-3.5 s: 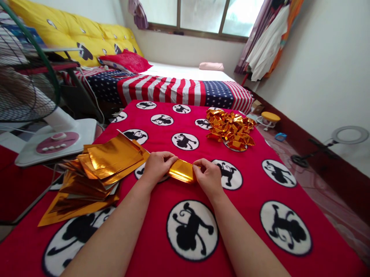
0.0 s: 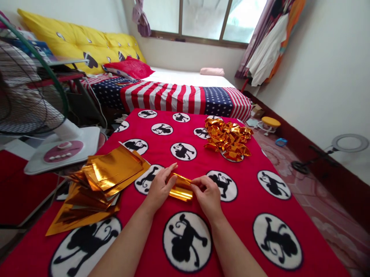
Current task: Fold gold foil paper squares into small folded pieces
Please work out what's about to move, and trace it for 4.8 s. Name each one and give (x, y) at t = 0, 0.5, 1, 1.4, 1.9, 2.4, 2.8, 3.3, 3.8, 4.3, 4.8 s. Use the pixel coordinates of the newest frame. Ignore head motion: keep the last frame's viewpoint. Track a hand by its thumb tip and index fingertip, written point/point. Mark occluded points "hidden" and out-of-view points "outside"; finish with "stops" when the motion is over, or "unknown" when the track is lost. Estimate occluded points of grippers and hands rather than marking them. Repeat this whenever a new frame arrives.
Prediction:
gold foil paper sheet with white backing: (182, 189) (175, 174) (177, 187) (187, 182) (188, 172) (184, 174) (183, 180) (185, 176) stops
left hand: (177, 174)/(178, 164) (179, 175)/(182, 176) (180, 185)/(185, 181) (178, 176)/(176, 164) (176, 182)/(179, 161) (167, 180)/(180, 173) (167, 186)/(181, 181) (179, 179)/(182, 185) (179, 179)/(179, 179) (176, 180)/(176, 181) (175, 179)/(174, 181)
right hand: (194, 183)/(192, 184) (186, 189)/(182, 190) (196, 182)/(194, 175) (200, 179)/(202, 172) (195, 181)/(198, 170) (197, 183)/(207, 167) (202, 191)/(190, 182) (195, 181)/(191, 183) (196, 179)/(196, 184) stops

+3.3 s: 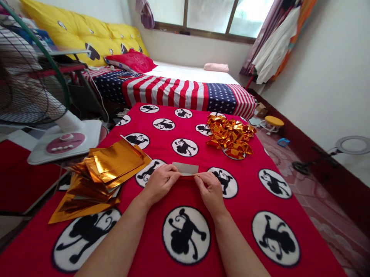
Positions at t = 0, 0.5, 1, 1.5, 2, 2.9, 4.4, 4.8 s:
left hand: (180, 174)/(183, 180) (180, 174)/(180, 175) (177, 175)/(177, 176) (176, 174)/(175, 176) (173, 173)/(171, 179) (173, 173)/(171, 179) (179, 175)/(175, 173) (179, 175)/(174, 174)

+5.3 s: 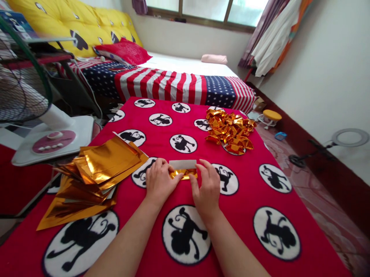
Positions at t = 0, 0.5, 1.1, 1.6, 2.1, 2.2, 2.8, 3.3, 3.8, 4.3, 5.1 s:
gold foil paper sheet with white backing: (183, 169) (183, 168) (183, 169) (182, 168) (183, 169) (182, 169) (185, 158) stops
left hand: (180, 172)/(173, 172) (174, 172)/(173, 172) (175, 169)/(176, 167) (198, 197)/(193, 171) (187, 201)/(180, 172) (183, 198)/(181, 173) (184, 182)/(184, 162) (185, 184)/(184, 163) (188, 186)/(202, 168) (188, 182)/(186, 162) (178, 174)/(180, 154)
right hand: (191, 175)/(194, 165) (159, 202)/(176, 171) (178, 195)/(194, 171) (185, 191)/(193, 171) (189, 187)/(195, 167) (176, 195)/(181, 171) (169, 180)/(182, 158) (173, 181)/(184, 158) (189, 175)/(189, 160) stops

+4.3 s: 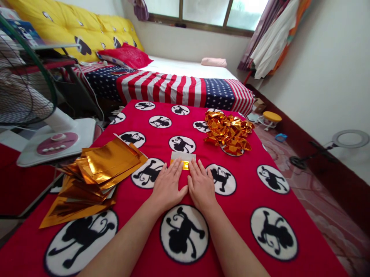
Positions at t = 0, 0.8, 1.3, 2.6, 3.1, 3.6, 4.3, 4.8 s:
gold foil paper sheet with white backing: (184, 161) (183, 160) (182, 164) (178, 168) stops
left hand: (186, 183)/(184, 163) (177, 175)/(178, 156) (175, 170)/(183, 170) (175, 178)/(178, 181) (178, 178)/(180, 179) (178, 175)/(177, 178) stops
right hand: (189, 176)/(188, 163) (188, 175)/(187, 163) (189, 175)/(185, 169) (188, 179)/(187, 180) stops

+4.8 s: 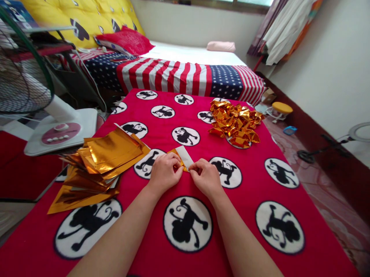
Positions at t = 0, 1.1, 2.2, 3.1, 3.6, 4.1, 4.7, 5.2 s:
right hand: (193, 170)/(189, 171) (190, 169)/(191, 174) (188, 170)/(184, 167) (197, 168)/(194, 161) (198, 171)/(192, 162) (195, 170)/(189, 166) (188, 166)/(187, 166) (187, 163)/(188, 161)

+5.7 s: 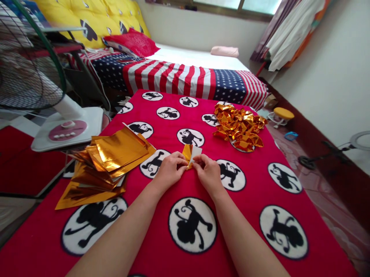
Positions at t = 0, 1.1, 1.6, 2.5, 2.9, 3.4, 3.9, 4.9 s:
right hand: (194, 164)/(193, 161) (195, 163)/(193, 161) (194, 163)/(193, 161) (197, 162)/(197, 161) (200, 162)/(198, 162) (197, 165)/(192, 164) (195, 166)/(186, 162) (189, 163)/(190, 152)

